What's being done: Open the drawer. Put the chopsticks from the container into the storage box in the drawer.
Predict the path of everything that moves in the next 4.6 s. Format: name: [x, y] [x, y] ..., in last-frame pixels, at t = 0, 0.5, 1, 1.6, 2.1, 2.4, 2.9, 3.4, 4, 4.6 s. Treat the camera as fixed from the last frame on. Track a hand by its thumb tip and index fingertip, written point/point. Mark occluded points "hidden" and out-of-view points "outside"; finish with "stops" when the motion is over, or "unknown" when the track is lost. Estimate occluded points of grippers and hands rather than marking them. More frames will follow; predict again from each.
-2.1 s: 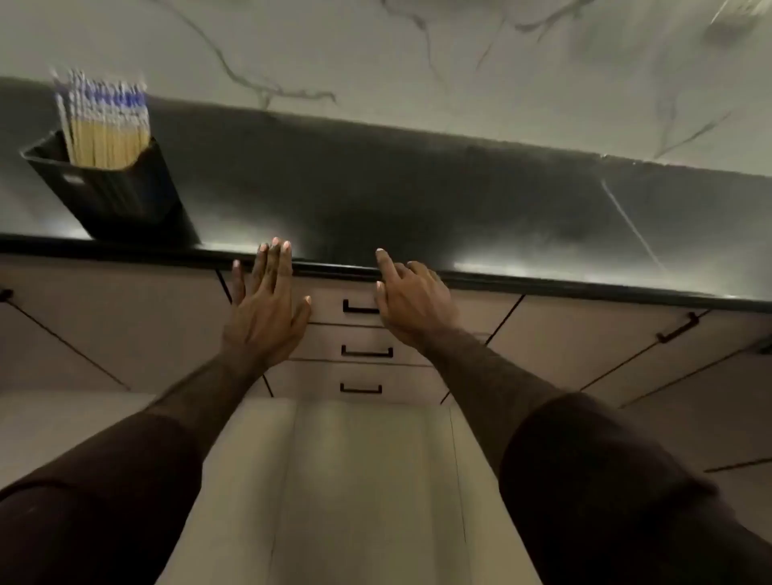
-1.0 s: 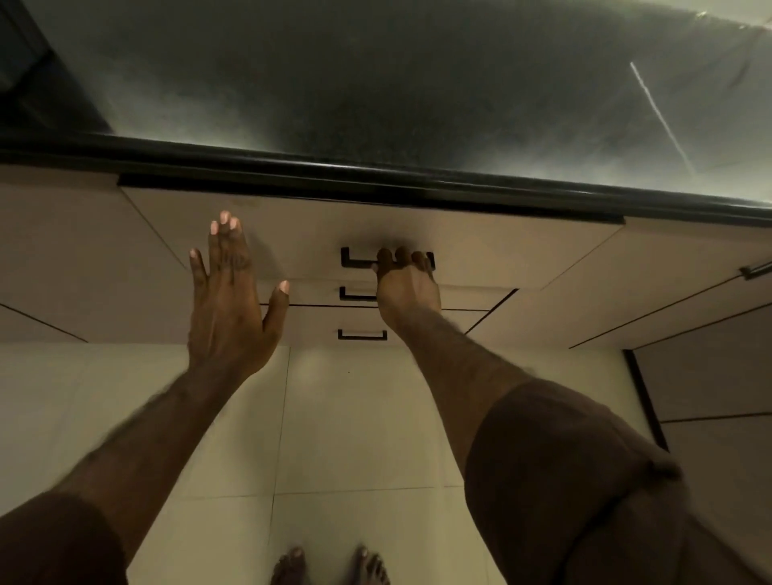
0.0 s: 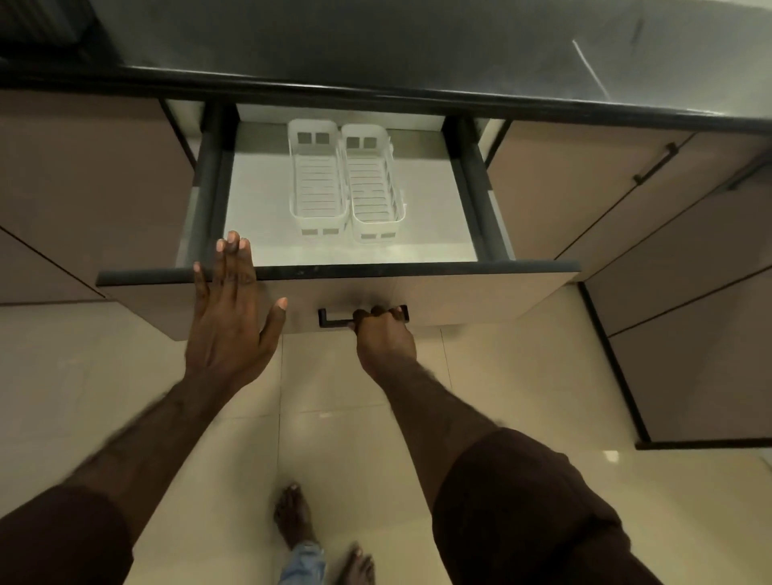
kitchen drawer with black handle: [347, 223] [351, 257] [341, 262] stops
left hand: [283, 298]/[243, 242] [290, 360]/[249, 296] [295, 366]/[260, 298] [271, 145]/outside unknown
right hand: [356, 338]/[357, 318] [353, 394]/[359, 373] [349, 378]/[353, 368] [360, 92]/[372, 75] unknown

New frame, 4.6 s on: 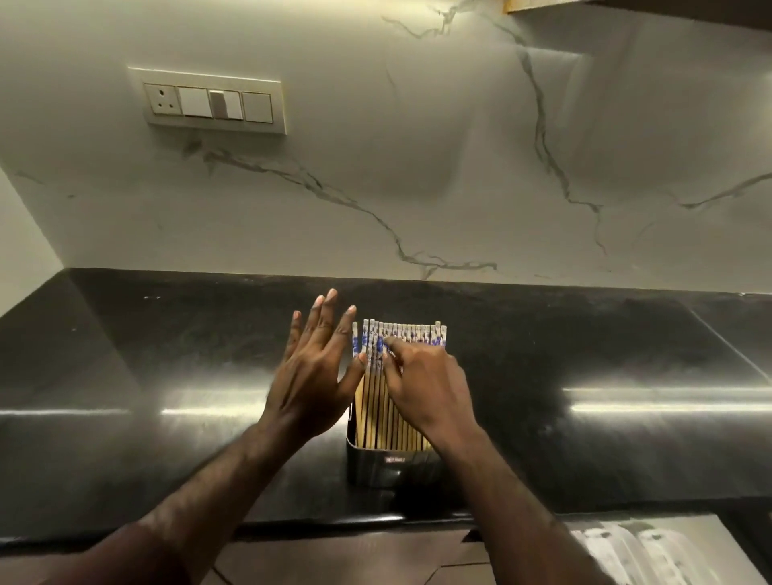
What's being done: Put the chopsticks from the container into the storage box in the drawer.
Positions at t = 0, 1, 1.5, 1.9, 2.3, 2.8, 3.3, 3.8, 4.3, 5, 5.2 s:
bunch of blue-patterned wooden chopsticks: hidden [359, 383] [356, 381] [367, 353] [385, 322] [504, 416] outside outside outside outside outside
left hand: [364, 354]/[348, 301] [365, 348]/[364, 324] [361, 344]/[357, 326] [371, 303]/[371, 284] [386, 258]/[395, 247] [521, 347]/[526, 337] outside outside outside outside outside
right hand: [382, 353]/[382, 335] [365, 358]/[362, 346] [358, 363]/[359, 354] [364, 355]/[362, 344] [380, 364]/[373, 356] [500, 465]/[488, 455] outside outside outside outside outside

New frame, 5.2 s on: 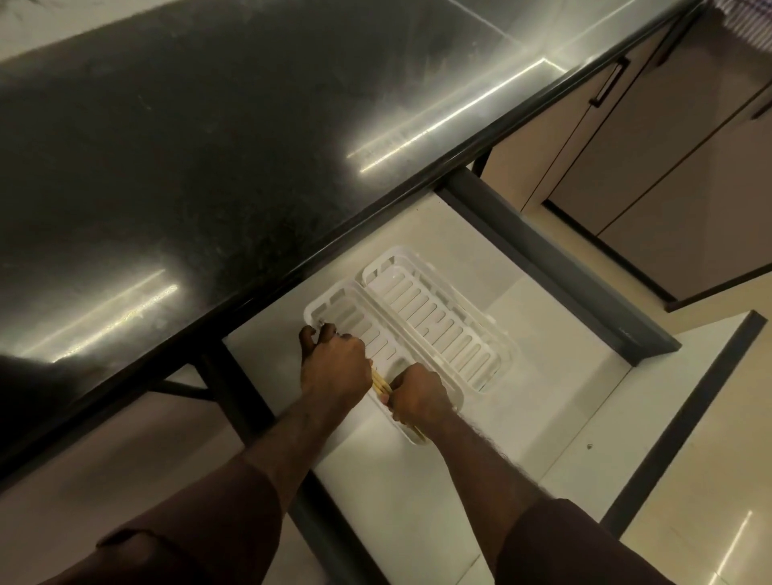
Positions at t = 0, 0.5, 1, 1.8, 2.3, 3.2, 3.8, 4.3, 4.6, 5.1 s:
left hand: [367, 353]/[354, 357] [359, 365]/[354, 369] [376, 345]/[368, 349] unknown
right hand: [386, 399]/[391, 396] [397, 399]/[394, 390] [407, 374]/[398, 360] unknown

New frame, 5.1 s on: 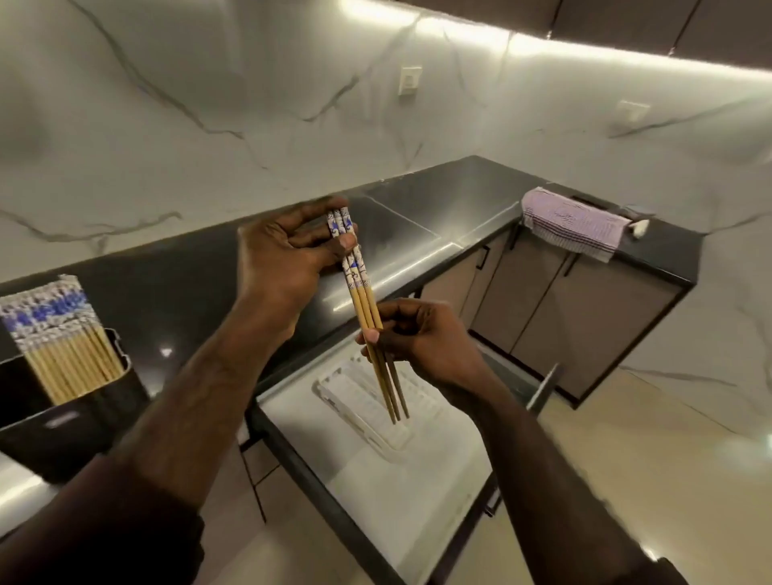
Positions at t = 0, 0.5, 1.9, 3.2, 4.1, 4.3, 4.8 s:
bunch of blue-patterned wooden chopsticks: [368, 314] [415, 321] [368, 404] [377, 416] hidden hidden hidden
left hand: [351, 241]/[345, 205] [392, 271]/[386, 251] [355, 398]/[354, 395] [362, 391]/[360, 392] [300, 270]/[298, 248] [191, 256]/[184, 230] outside
right hand: [369, 332]/[363, 318] [421, 348]/[417, 341] [385, 415]/[379, 417] [390, 402]/[380, 394] [343, 267]/[329, 246] [244, 249]/[226, 228] outside

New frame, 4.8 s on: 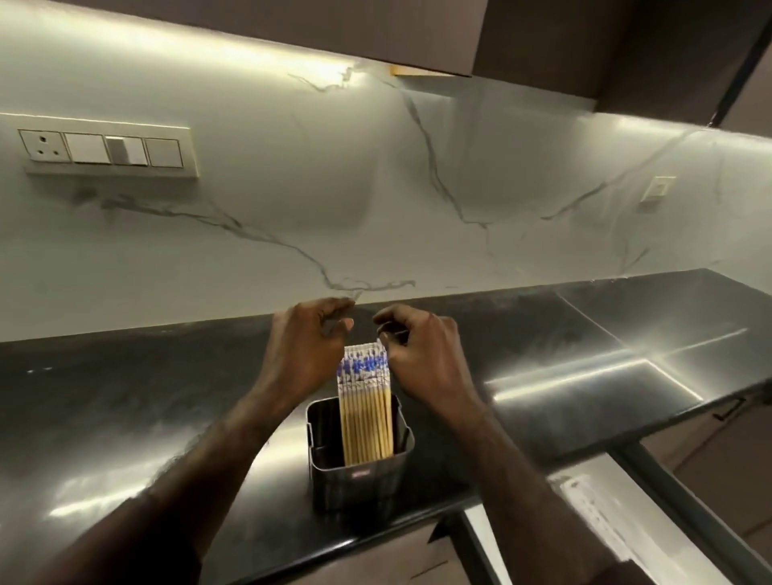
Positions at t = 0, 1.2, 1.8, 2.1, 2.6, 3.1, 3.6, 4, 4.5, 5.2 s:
bunch of blue-patterned wooden chopsticks: hidden [338, 406] [354, 345] [419, 350] outside outside [682, 524] [622, 540] [588, 560] [572, 557]
left hand: [350, 320]/[350, 295] [341, 363]/[336, 344] [359, 291]/[357, 260] [428, 282]/[427, 244] outside outside [672, 463]/[659, 439] [611, 497]/[585, 447] [579, 535]/[558, 501] [559, 540]/[548, 530]
right hand: [386, 336]/[374, 314] [337, 378]/[340, 362] [350, 333]/[354, 329] [414, 352]/[408, 344] [746, 520]/[727, 504] outside [670, 528]/[662, 526] [613, 547]/[607, 543] [597, 567]/[588, 571] [575, 566]/[574, 558]

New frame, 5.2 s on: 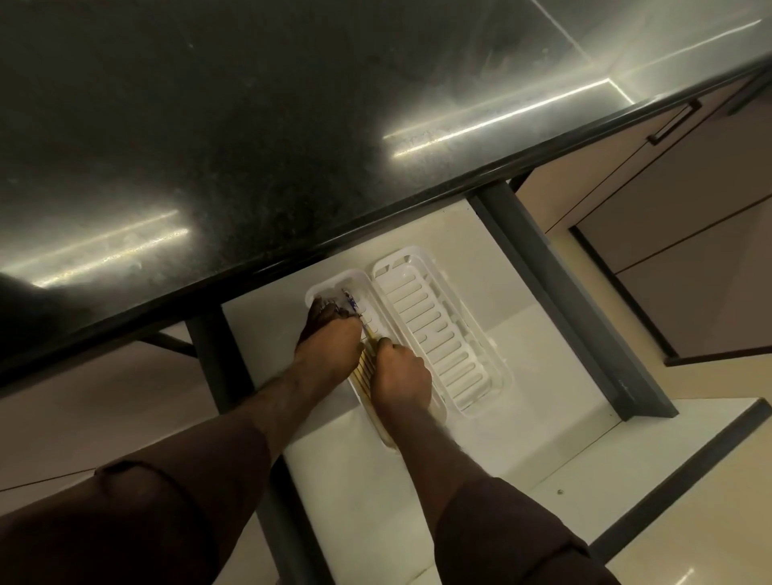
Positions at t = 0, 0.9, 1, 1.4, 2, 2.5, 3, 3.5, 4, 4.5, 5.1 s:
left hand: [357, 333]/[353, 321] [352, 341]/[367, 308] [350, 343]/[366, 313] [363, 333]/[383, 311] [309, 344]/[336, 243] unknown
right hand: [371, 358]/[377, 347] [379, 387]/[387, 349] [379, 382]/[386, 347] [392, 369]/[396, 348] [402, 406]/[407, 340] unknown

